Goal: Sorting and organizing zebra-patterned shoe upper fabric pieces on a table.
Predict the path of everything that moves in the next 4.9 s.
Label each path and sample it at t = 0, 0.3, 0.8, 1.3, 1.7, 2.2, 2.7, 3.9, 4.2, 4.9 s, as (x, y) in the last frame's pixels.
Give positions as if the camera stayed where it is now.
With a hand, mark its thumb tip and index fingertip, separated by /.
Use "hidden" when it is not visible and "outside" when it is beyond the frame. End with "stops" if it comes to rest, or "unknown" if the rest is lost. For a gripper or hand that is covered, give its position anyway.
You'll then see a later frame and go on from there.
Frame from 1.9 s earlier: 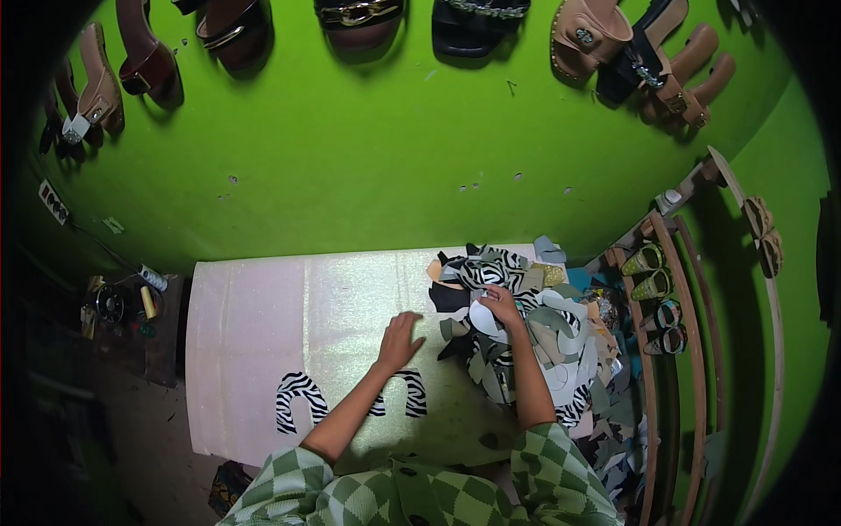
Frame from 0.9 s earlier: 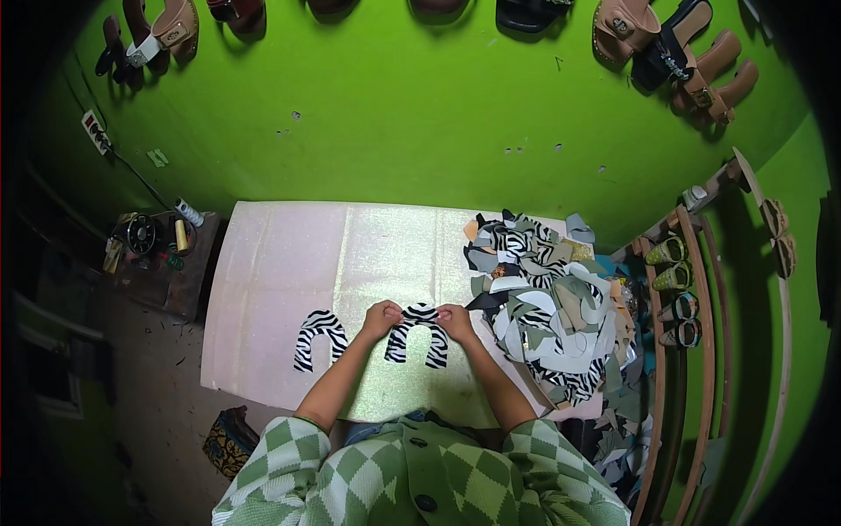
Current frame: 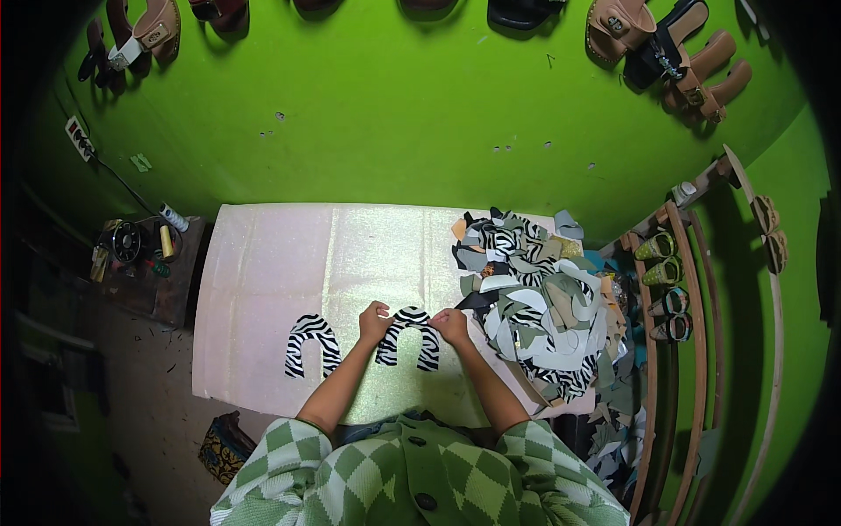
zebra U-shaped fabric piece: (409, 334) (408, 335) (408, 334) (410, 335) (410, 333) (412, 331) (412, 331) (395, 336) stops
small zebra crescent piece: (411, 316) (410, 315) (411, 315) (411, 316) (411, 316) (412, 315) (411, 315) (391, 322) stops
left hand: (393, 320)/(385, 310) (393, 319)/(385, 310) (393, 321)/(386, 312) (393, 321)/(387, 312) (393, 325)/(393, 317) (402, 346)/(402, 323) (397, 345)/(401, 321) (393, 347)/(392, 325) (374, 352)/(375, 331) (378, 349)/(363, 330)
right hand: (428, 321)/(435, 321) (427, 321)/(431, 321) (427, 322)/(431, 321) (427, 321)/(432, 321) (428, 327)/(429, 321) (424, 342)/(413, 323) (432, 338)/(424, 323) (417, 343)/(403, 324) (418, 343)/(404, 326) (411, 334)/(414, 319)

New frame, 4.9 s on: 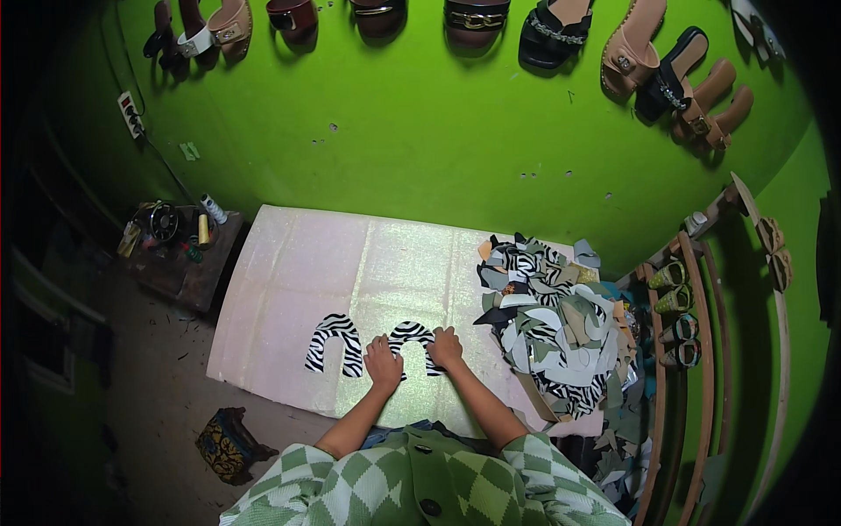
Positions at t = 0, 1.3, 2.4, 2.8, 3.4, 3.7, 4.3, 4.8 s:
zebra U-shaped fabric piece: (413, 342) (340, 342) (338, 340) stops
small zebra crescent piece: (411, 329) (340, 326) stops
zebra U-shaped fabric piece: hidden hidden hidden (519, 268) (519, 268) (509, 270) (475, 294) (444, 297)
left hand: (396, 355)/(384, 336) (325, 330)/(322, 327) (329, 349)/(331, 331) (387, 345)/(385, 333) (492, 300)/(491, 283) (490, 296)/(486, 288) (453, 299)/(452, 292) (421, 304)/(421, 300)
right hand: (430, 345)/(434, 332) (361, 335)/(365, 337) (364, 348)/(357, 333) (451, 340)/(450, 315) (520, 284)/(527, 268) (507, 278)/(522, 266) (491, 306)/(494, 311) (465, 325)/(469, 321)

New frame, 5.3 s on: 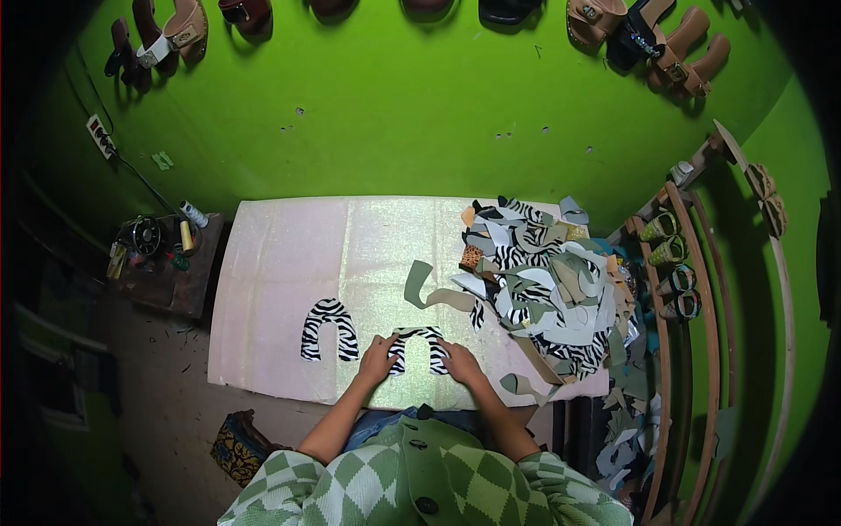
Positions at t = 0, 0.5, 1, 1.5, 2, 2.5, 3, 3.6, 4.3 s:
small zebra crescent piece: (477, 314) (477, 314) (476, 313) (472, 314) (423, 323) (416, 325) stops
green curved fabric strip: (417, 283) (417, 283) (417, 283) (439, 258) (433, 271) stops
tan curved fabric strip: (449, 299) (449, 299) (449, 299) (449, 249) (447, 256) stops
left hand: (396, 361)/(396, 334) (394, 364)/(398, 335) (421, 336)/(427, 318) (430, 266)/(434, 252) (411, 317)/(413, 314) (398, 328)/(398, 326) stops
right hand: (444, 361)/(438, 337) (442, 361)/(439, 339) (470, 323)/(474, 313) (473, 325)/(475, 317) (435, 329)/(437, 318) (431, 333)/(433, 327) stops

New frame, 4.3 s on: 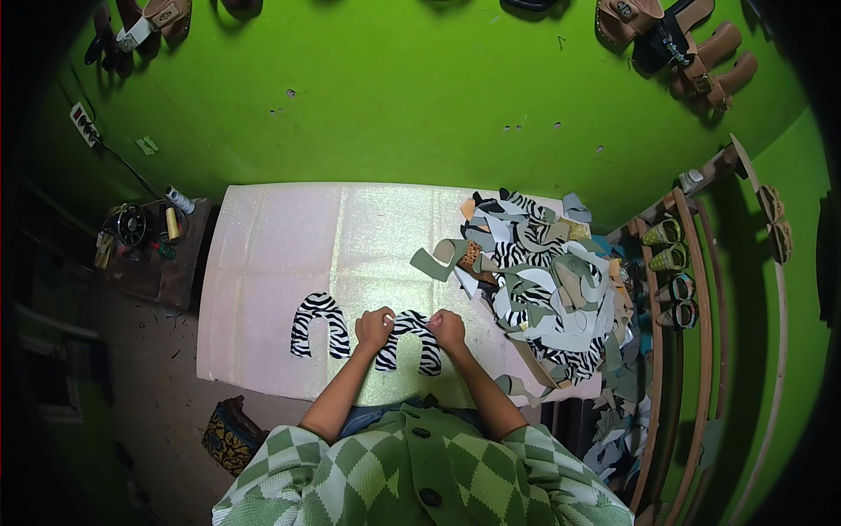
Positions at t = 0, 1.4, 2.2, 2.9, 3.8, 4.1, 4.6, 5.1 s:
zebra U-shaped fabric piece: (409, 338) (410, 336) (412, 336) (408, 337) (410, 337) (406, 339) (333, 332) (324, 322)
small zebra crescent piece: (410, 320) (409, 318) (410, 318) (409, 319) (408, 318) (407, 318) (336, 311) (325, 303)
left hand: (391, 323)/(392, 320) (404, 347)/(402, 324) (413, 345)/(410, 323) (396, 342)/(394, 324) (394, 347)/(379, 331) (394, 342)/(378, 332) (321, 317)/(320, 314) (312, 313)/(309, 310)
right hand: (426, 325)/(433, 323) (424, 339)/(413, 321) (437, 340)/(429, 322) (436, 340)/(425, 326) (425, 347)/(441, 320) (431, 327)/(433, 324) (366, 315)/(365, 318) (353, 310)/(355, 309)

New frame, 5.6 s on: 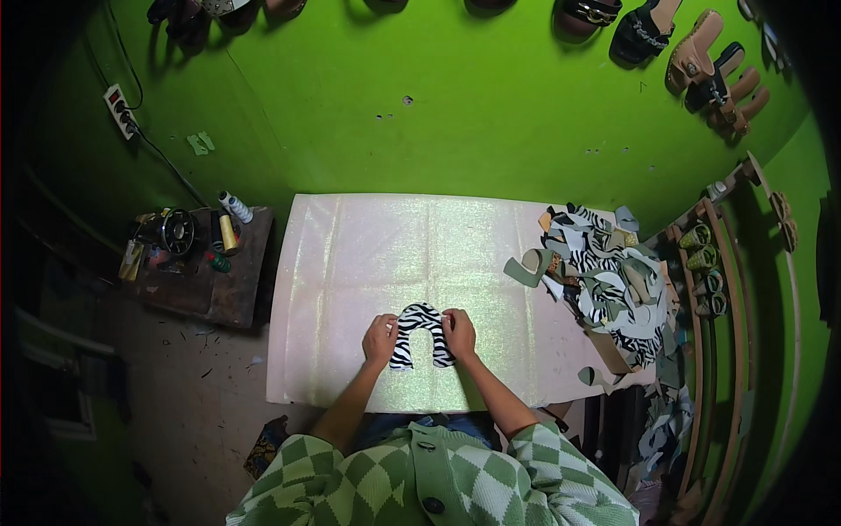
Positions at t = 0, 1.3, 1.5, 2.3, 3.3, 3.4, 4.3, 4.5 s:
zebra U-shaped fabric piece: hidden hidden hidden (596, 306) (566, 310) (547, 319) (516, 341) (513, 333)
white curved fabric piece: hidden hidden hidden hidden (551, 328) (538, 333) (506, 354) (517, 346)
left hand: (396, 326)/(394, 319) (491, 310)/(494, 301) (539, 300)/(542, 291) (580, 300)/(575, 283) (540, 306)/(545, 299) (522, 320)/(527, 314) (502, 342)/(498, 309) (496, 344)/(494, 312)
right hand: (445, 319)/(446, 315) (550, 317)/(549, 303) (586, 312)/(587, 297) (629, 285)/(628, 282) (591, 305)/(600, 287) (580, 312)/(588, 293) (522, 342)/(529, 332) (532, 333)/(539, 323)

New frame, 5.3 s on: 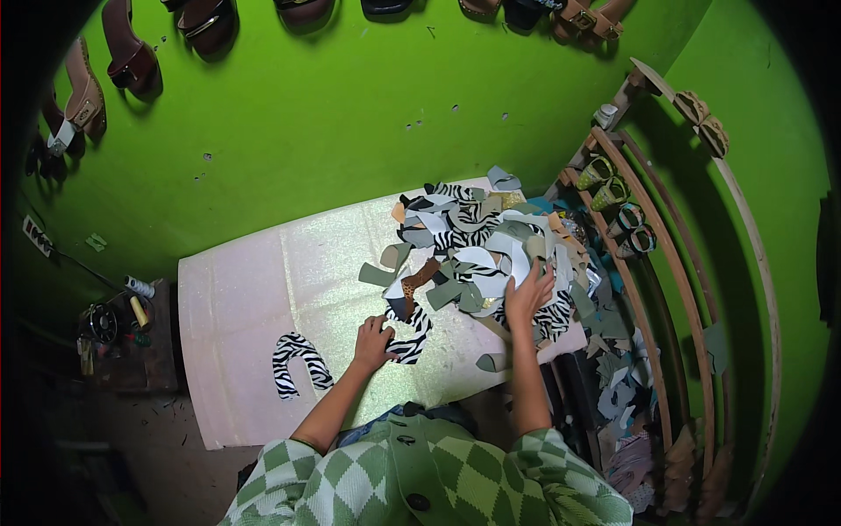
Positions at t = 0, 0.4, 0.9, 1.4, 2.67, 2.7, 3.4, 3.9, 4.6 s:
zebra U-shaped fabric piece: (411, 342) (414, 346) (394, 368) (421, 362) (455, 339) stops
zebra U-shaped fabric piece: hidden hidden (397, 334) (398, 334) (419, 252) (421, 252) (369, 340) (385, 354) (385, 354)
left hand: (395, 357)/(391, 337) (406, 369)/(395, 347) (383, 336)/(389, 312) (388, 321)/(383, 317) (409, 248)/(407, 241) (402, 250)/(398, 242) (354, 352)/(342, 340) (380, 337)/(376, 318) (434, 343)/(426, 331)
right hand: (512, 281)/(534, 262) (421, 336)/(442, 320) (411, 345)/(417, 322) (421, 334)/(418, 323) (491, 254)/(495, 238) (490, 255)/(493, 238) (476, 278)/(476, 265) (482, 266)/(485, 263) (488, 270)/(491, 268)

